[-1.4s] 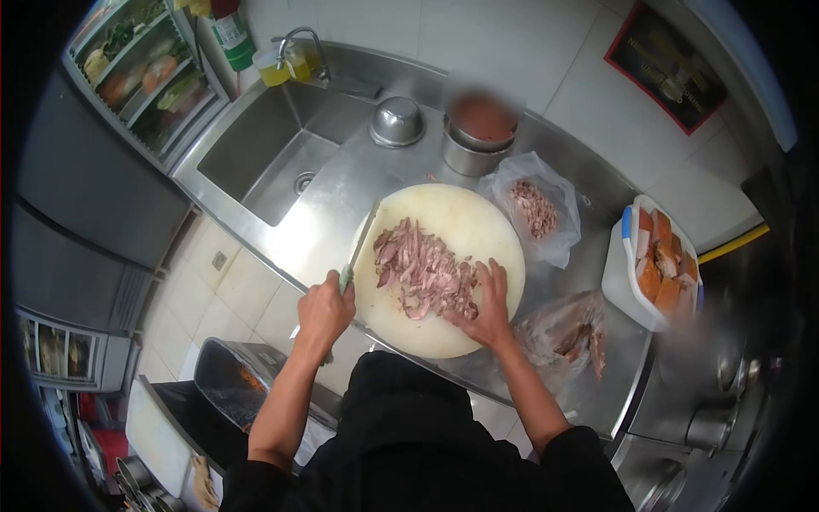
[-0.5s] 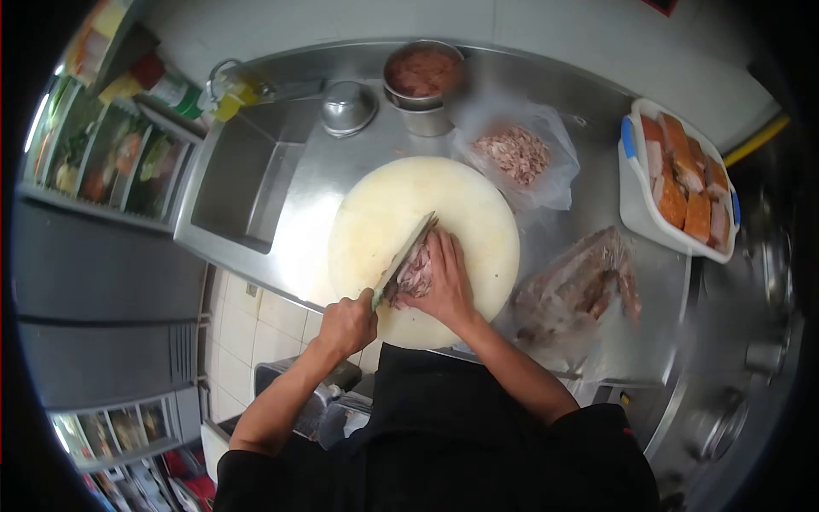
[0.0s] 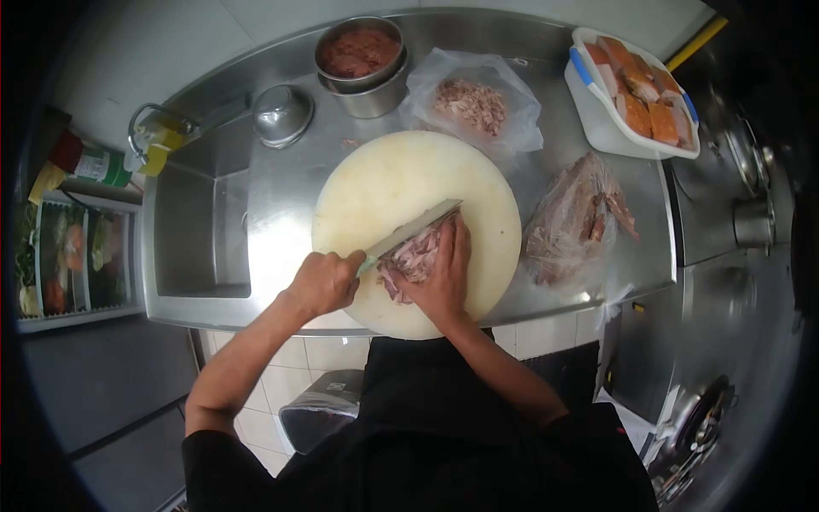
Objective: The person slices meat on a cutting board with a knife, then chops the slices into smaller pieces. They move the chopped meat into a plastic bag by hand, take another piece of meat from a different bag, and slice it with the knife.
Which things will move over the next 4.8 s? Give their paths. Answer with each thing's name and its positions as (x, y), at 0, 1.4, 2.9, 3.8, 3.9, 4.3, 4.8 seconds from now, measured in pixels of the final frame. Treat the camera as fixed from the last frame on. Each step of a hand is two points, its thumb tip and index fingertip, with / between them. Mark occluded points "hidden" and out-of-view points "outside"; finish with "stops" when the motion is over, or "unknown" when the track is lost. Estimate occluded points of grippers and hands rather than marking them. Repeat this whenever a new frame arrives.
steel cleaver: (412, 230) (333, 354) (354, 354) (378, 264) (377, 261) (376, 261) (361, 259)
green cloth: (365, 266) (370, 410) (390, 406) (393, 324) (389, 321) (385, 319) (375, 325)
pile of cut pink meat: (416, 259) (420, 240) (419, 247) (409, 257) stops
left hand: (352, 278)/(353, 257) (373, 406)/(371, 415) (393, 403)/(390, 410) (400, 332)/(387, 330) (397, 330)/(384, 328) (396, 321)/(382, 325) (383, 321)/(377, 333)
right hand: (394, 267)/(447, 217) (385, 289)/(383, 286) (358, 196)/(355, 194) (426, 289)/(389, 219) (419, 286)/(390, 217) (387, 226)/(389, 199) (390, 232)/(392, 217)

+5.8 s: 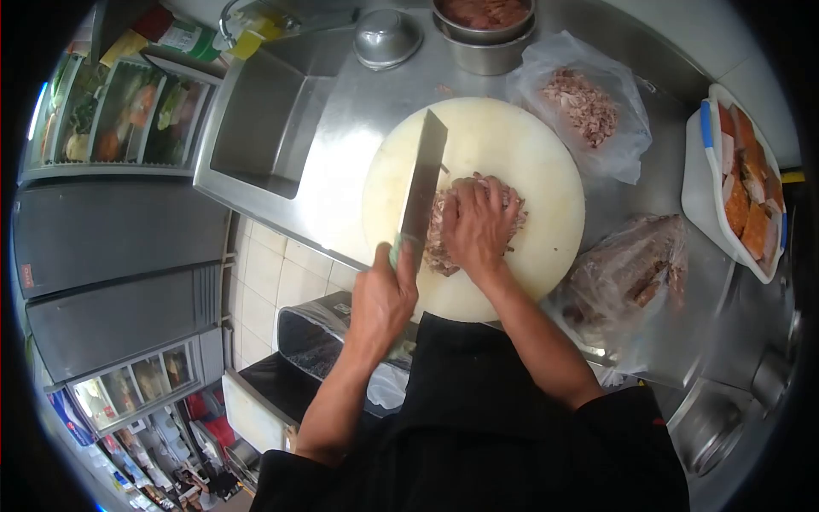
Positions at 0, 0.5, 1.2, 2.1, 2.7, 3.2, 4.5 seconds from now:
steel cleaver: (424, 177) (432, 225) (433, 216) (428, 202) (439, 225) (420, 198) (451, 118)
green cloth: (403, 250) (414, 295) (415, 284) (416, 238) (426, 280) (414, 319) (429, 261)
left hand: (409, 244)/(396, 257) (421, 291)/(407, 295) (420, 278)/(406, 288) (423, 232)/(413, 246) (430, 276)/(421, 283) (412, 208)/(408, 225) (439, 161)/(430, 181)

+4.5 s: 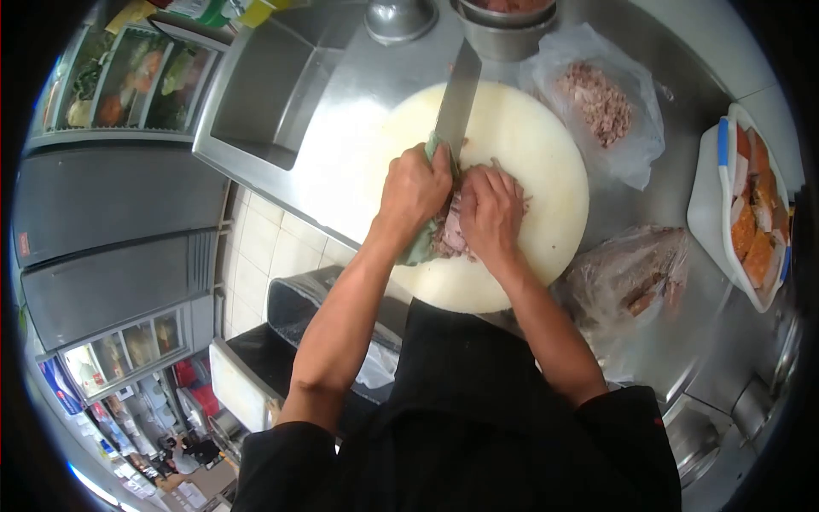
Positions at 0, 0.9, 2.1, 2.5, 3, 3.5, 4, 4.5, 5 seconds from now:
steel cleaver: (458, 100) (457, 162) (459, 186) (439, 173) (455, 223) (488, 126) (467, 193) (475, 185) (478, 166)
green cloth: (421, 246) (426, 326) (429, 315) (411, 310) (430, 288) (465, 190) (436, 270) (449, 255) (447, 241)
pile of cut pink meat: (457, 220) (439, 190) (440, 193) (461, 214) (441, 214) (435, 180) (437, 200) (438, 198) (435, 193)
left hand: (441, 143)/(430, 162) (448, 226)/(437, 231) (455, 213)/(446, 225) (429, 198)/(420, 211) (437, 280)/(421, 297) (474, 182)/(461, 194) (448, 264)/(432, 275) (462, 248)/(447, 252) (460, 236)/(445, 242)
right hand: (467, 182)/(466, 168) (468, 187)/(469, 176) (473, 192)/(474, 185) (475, 191)/(481, 174) (484, 191)/(487, 181) (484, 194)/(485, 183) (490, 196)/(491, 187) (489, 196)/(491, 189) (498, 203)/(497, 190)

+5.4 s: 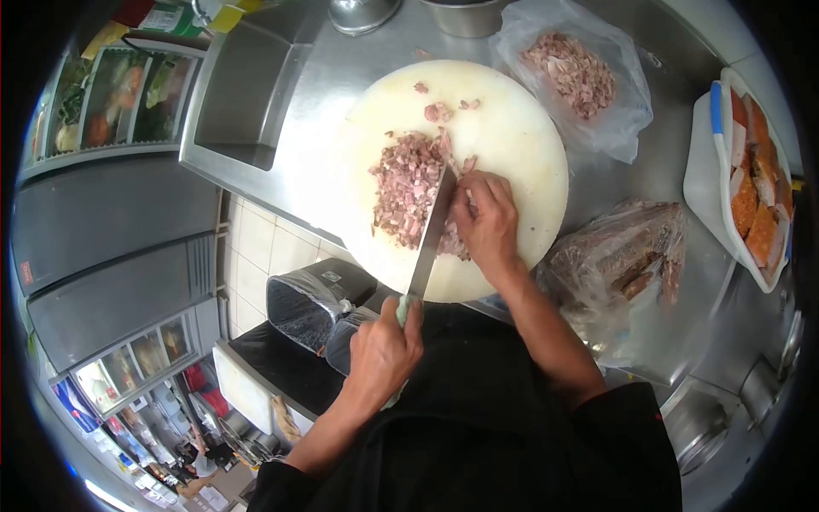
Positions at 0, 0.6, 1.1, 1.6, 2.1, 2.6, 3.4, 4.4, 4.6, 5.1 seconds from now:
steel cleaver: (433, 230) (440, 126) (436, 231) (456, 121) (339, 242) (393, 235) (452, 216) (451, 238) (463, 191) (475, 169)
green cloth: (404, 310) (411, 311) (411, 306) (425, 296) (356, 358) (377, 309) (424, 291) (421, 312) (436, 266) (414, 348)
pile of cut pink meat: (412, 189) (404, 170) (413, 189) (410, 170) (432, 195) (432, 191) (418, 185) (418, 187) (420, 186) (413, 174)
left hand: (414, 301)/(400, 312) (427, 193)/(420, 205) (424, 299)/(408, 307) (445, 187)/(434, 196) (338, 306)/(348, 308) (381, 306)/(377, 308) (434, 286)/(419, 287) (434, 311)/(418, 314) (450, 262)/(435, 268) (454, 232)/(437, 249)
right hand: (465, 188)/(464, 180) (475, 193)/(472, 181) (469, 196)/(469, 184) (470, 202)/(470, 185) (420, 118)/(419, 99) (477, 196)/(480, 186) (473, 204)/(474, 190) (482, 201)/(483, 192) (480, 203)/(480, 193) (487, 209)/(486, 198)

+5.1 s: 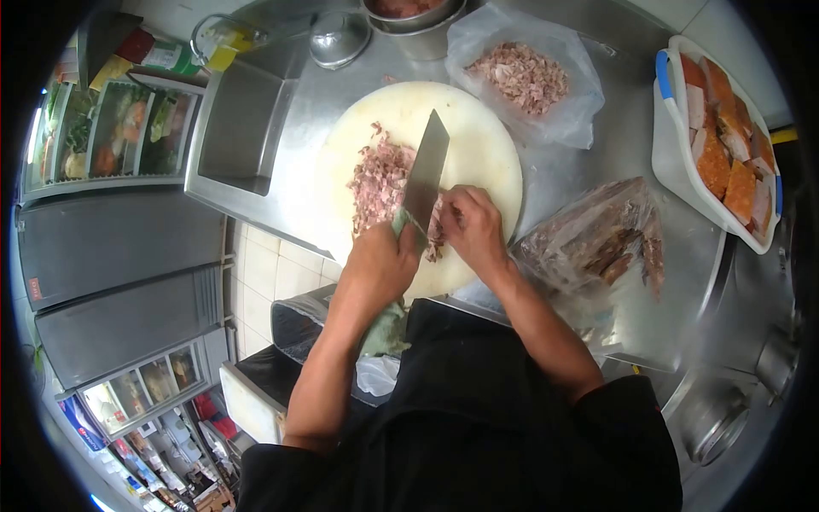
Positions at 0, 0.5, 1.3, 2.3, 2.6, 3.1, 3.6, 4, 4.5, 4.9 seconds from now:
steel cleaver: (425, 169) (435, 162) (440, 119) (441, 186) (437, 122) (442, 128) (441, 135) (348, 145) (370, 159) (365, 166)
green cloth: (385, 333) (416, 322) (419, 267) (427, 346) (424, 271) (436, 279) (438, 288) (326, 200) (341, 209) (338, 209)
pile of cut pink meat: (384, 186) (388, 192) (381, 182) (393, 196) (381, 184) (385, 190) (387, 191) (406, 199) stops
left hand: (410, 224)/(402, 243) (430, 225)/(418, 236) (433, 171)/(425, 188) (438, 248)/(429, 257) (433, 176)/(426, 196) (442, 185)/(437, 204) (440, 195)/(437, 206) (335, 193)/(325, 201) (344, 211)/(331, 215) (334, 218)/(322, 214)
right hand: (449, 207)/(446, 197) (446, 207)/(443, 197) (452, 211)/(452, 206) (463, 214)/(456, 207) (466, 215)/(459, 208) (469, 221)/(462, 219) (471, 217)/(464, 217) (482, 155)/(473, 144) (529, 155)/(534, 147) (542, 122)/(563, 124)

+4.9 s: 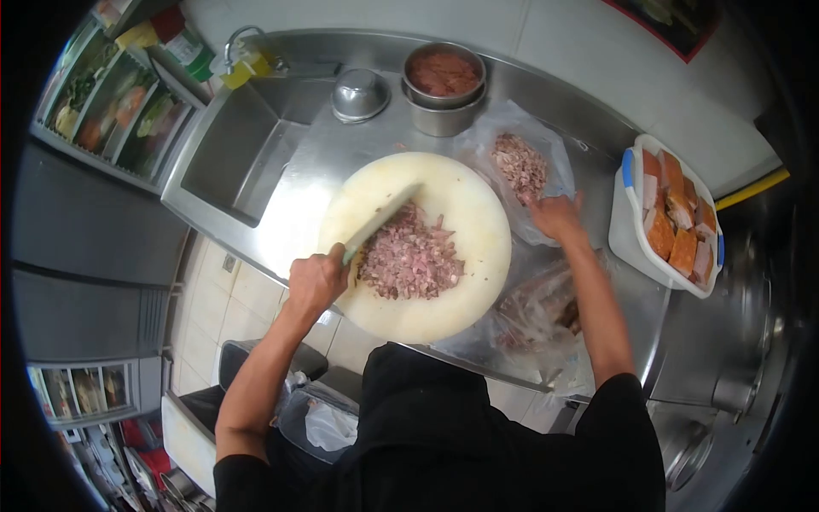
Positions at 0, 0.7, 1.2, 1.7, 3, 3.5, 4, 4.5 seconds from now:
steel cleaver: (381, 218) (341, 336) (391, 331) (398, 333) (406, 222) (383, 241) (350, 267) (353, 337)
green cloth: (348, 252) (292, 405) (353, 377) (361, 388) (366, 316) (350, 287) (325, 318) (307, 401)
pile of cut pink meat: (409, 255) (397, 252) (394, 250) (394, 253) (424, 248) (403, 252) (386, 269) (384, 272)
left hand: (343, 260)/(332, 253) (311, 369)/(311, 386) (380, 332)/(385, 346) (384, 349)/(387, 362) (384, 284)/(383, 290) (348, 297)/(340, 287) (329, 321)/(324, 319) (329, 365)/(335, 375)
right hand: (529, 203)/(542, 206) (404, 287)/(421, 224) (390, 287)/(407, 250) (389, 292)/(402, 253) (505, 145)/(506, 139) (413, 193)/(406, 182) (412, 250)/(415, 228) (382, 289)/(386, 244)

